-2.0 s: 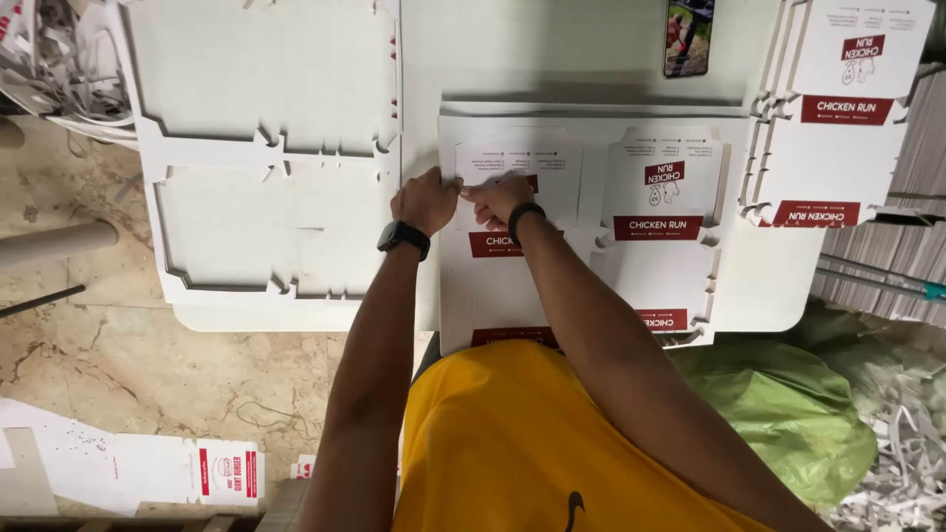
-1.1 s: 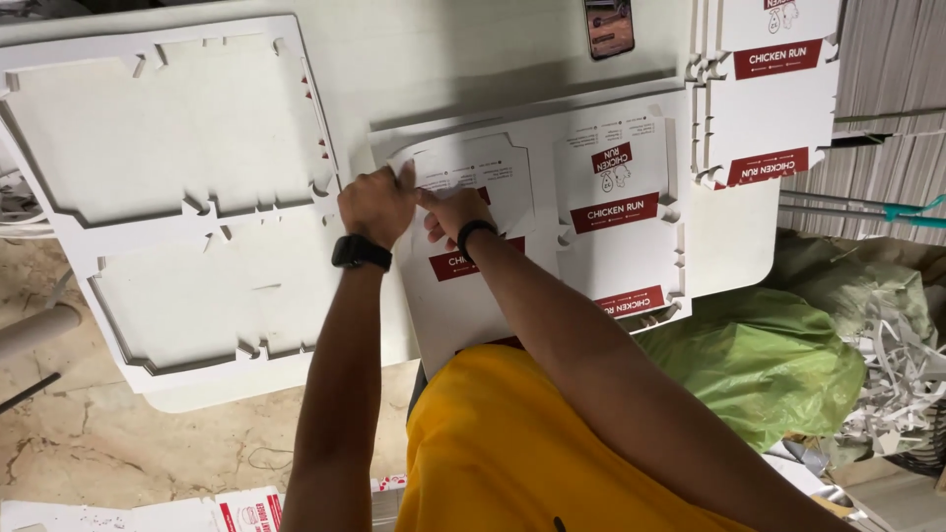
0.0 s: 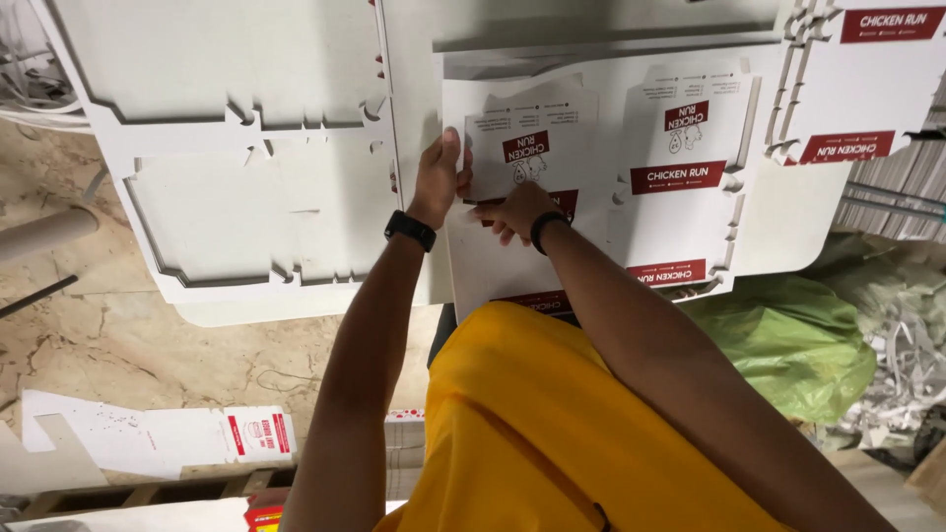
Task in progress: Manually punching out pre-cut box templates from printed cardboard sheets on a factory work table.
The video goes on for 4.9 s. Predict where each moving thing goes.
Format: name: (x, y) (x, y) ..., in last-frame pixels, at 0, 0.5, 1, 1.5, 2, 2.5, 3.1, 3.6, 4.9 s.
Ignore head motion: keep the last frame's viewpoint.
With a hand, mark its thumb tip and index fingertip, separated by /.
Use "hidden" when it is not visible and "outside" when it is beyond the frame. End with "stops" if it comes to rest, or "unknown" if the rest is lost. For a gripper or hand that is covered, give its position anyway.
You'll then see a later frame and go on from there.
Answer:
left hand: (444, 127)/(470, 158) (442, 158)/(456, 195) (475, 183)/(490, 211) (465, 252)/(439, 246) (464, 251)/(442, 249) (472, 260)/(447, 250) (462, 269)/(444, 258) (466, 269)/(450, 266) (467, 268)/(451, 269)
right hand: (468, 213)/(489, 230) (469, 207)/(490, 225) (480, 213)/(484, 231) (476, 211)/(491, 222) (491, 270)/(503, 282) (473, 286)/(500, 291) (475, 279)/(496, 290) (480, 280)/(496, 289) (477, 287)/(499, 290)

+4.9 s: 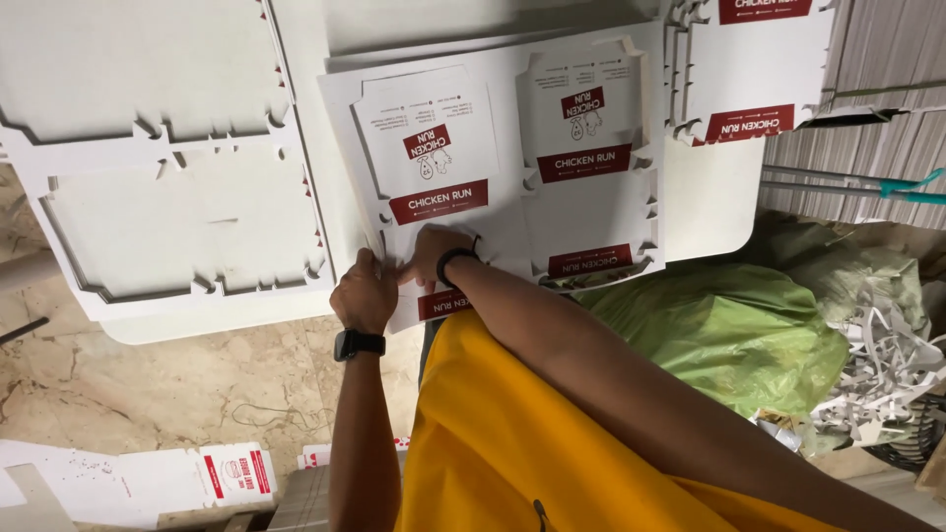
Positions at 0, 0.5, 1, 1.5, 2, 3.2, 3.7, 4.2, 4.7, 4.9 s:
left hand: (392, 268)/(377, 270) (398, 263)/(382, 266) (406, 261)/(390, 263) (396, 274)/(386, 286) (402, 297)/(385, 310) (458, 293)/(455, 298) (462, 294)/(450, 300) (468, 307)/(459, 305) (469, 299)/(461, 312) (463, 300)/(460, 313)
right hand: (393, 282)/(418, 286) (405, 278)/(418, 285) (415, 276)/(424, 284) (388, 282)/(418, 281) (392, 279)/(413, 283) (471, 299)/(428, 223) (471, 297)/(424, 221) (471, 288)/(422, 220) (469, 294)/(421, 219) (471, 297)/(421, 220)

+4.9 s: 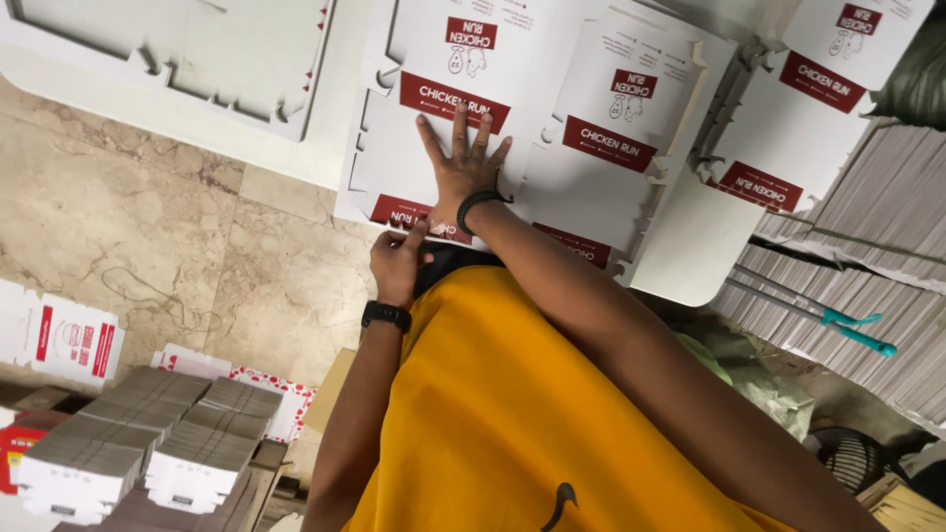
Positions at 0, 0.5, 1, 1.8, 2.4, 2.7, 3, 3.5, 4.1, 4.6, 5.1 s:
left hand: (425, 226)/(415, 239) (388, 209)/(376, 227) (389, 221)/(384, 229) (376, 224)/(377, 233) (374, 212)/(361, 223) (371, 208)/(344, 202) (361, 208)/(335, 195) (372, 179)/(349, 192) (373, 193)/(354, 204) (384, 220)/(369, 232) (387, 231)/(379, 234)
right hand: (435, 227)/(423, 119) (383, 197)/(407, 112) (371, 212)/(392, 110) (370, 206)/(392, 115) (368, 204)/(392, 113) (368, 208)/(390, 119) (391, 187)/(407, 142) (387, 197)/(387, 215) (372, 184)/(379, 205) (371, 197)/(394, 227) (368, 216)/(407, 238)

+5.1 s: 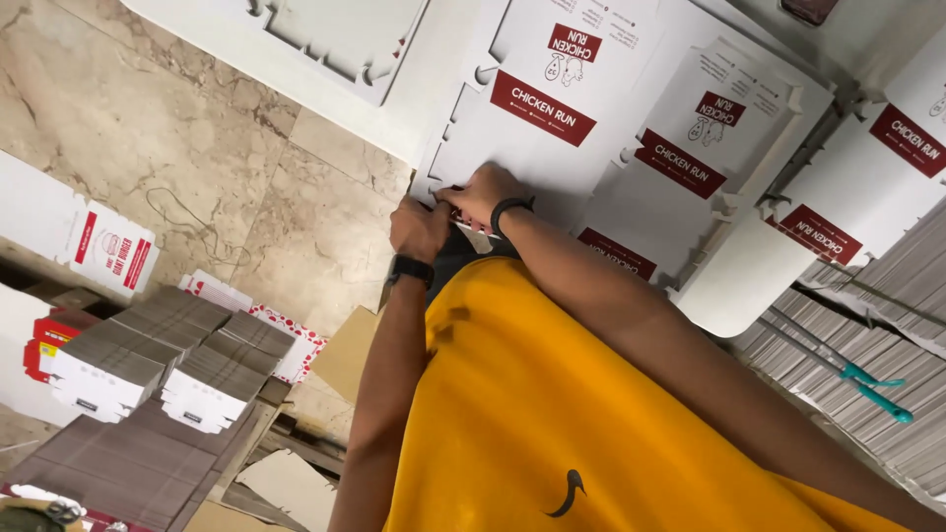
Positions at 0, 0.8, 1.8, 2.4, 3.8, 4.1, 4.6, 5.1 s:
die-cut Chicken Run cardboard sheets: (615, 140) (615, 138) (608, 137) (615, 136) (606, 139) (613, 136) (613, 137) (593, 133)
left hand: (443, 209)/(433, 210) (452, 181)/(421, 202) (427, 209)/(408, 205) (437, 190)/(414, 166) (512, 218)/(586, 160) (500, 210)/(576, 159) (517, 226)/(580, 159) (531, 242)/(573, 156)
right hand: (434, 194)/(466, 222) (439, 192)/(465, 210) (448, 189)/(464, 199) (556, 265)/(542, 282) (598, 243)/(557, 243) (628, 232)/(565, 238) (637, 225)/(572, 234) (572, 234)/(536, 226)

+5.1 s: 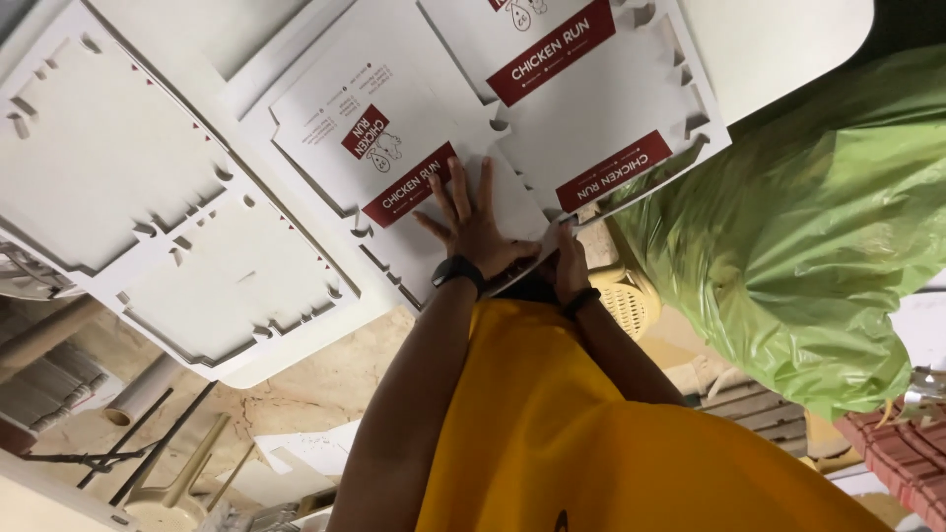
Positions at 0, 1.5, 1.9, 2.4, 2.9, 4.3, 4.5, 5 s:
die-cut Chicken Run cardboard sheets: (476, 126) (479, 120) (484, 116) (490, 122) (485, 126) (498, 118) (498, 125) (489, 123)
left hand: (540, 248)/(485, 161) (519, 245)/(488, 155) (521, 246)/(490, 154) (542, 243)/(492, 158) (538, 233)/(493, 152) (430, 76)/(339, 107) (445, 81)/(343, 99) (490, 139)/(401, 102)
right hand: (559, 206)/(534, 226) (564, 215)/(542, 243) (559, 217)/(551, 250) (521, 238)/(564, 253) (529, 223)/(540, 245) (426, 44)/(460, 4) (433, 56)/(463, 46) (421, 47)/(421, 66)

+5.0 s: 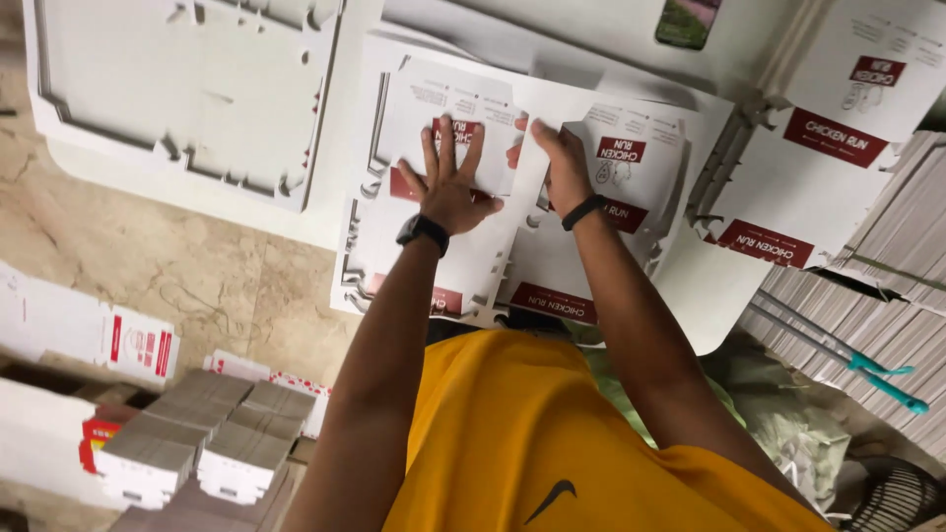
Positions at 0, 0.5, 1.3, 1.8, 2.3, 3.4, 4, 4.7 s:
die-cut Chicken Run cardboard sheets: (520, 199) (526, 206) (524, 186) (514, 191) (516, 213) (522, 228) stops
left hand: (503, 205)/(478, 125) (503, 209)/(482, 128) (515, 204)/(487, 131) (518, 207)/(486, 126) (509, 208)/(481, 125) (359, 202)/(389, 168) (360, 217)/(387, 193) (389, 215)/(426, 174)
right hand: (536, 120)/(516, 124) (574, 115)/(536, 166) (589, 125)/(560, 179) (549, 203)/(507, 232) (584, 124)/(521, 154) (602, 151)/(537, 167) (601, 115)/(545, 141) (591, 110)/(543, 135)

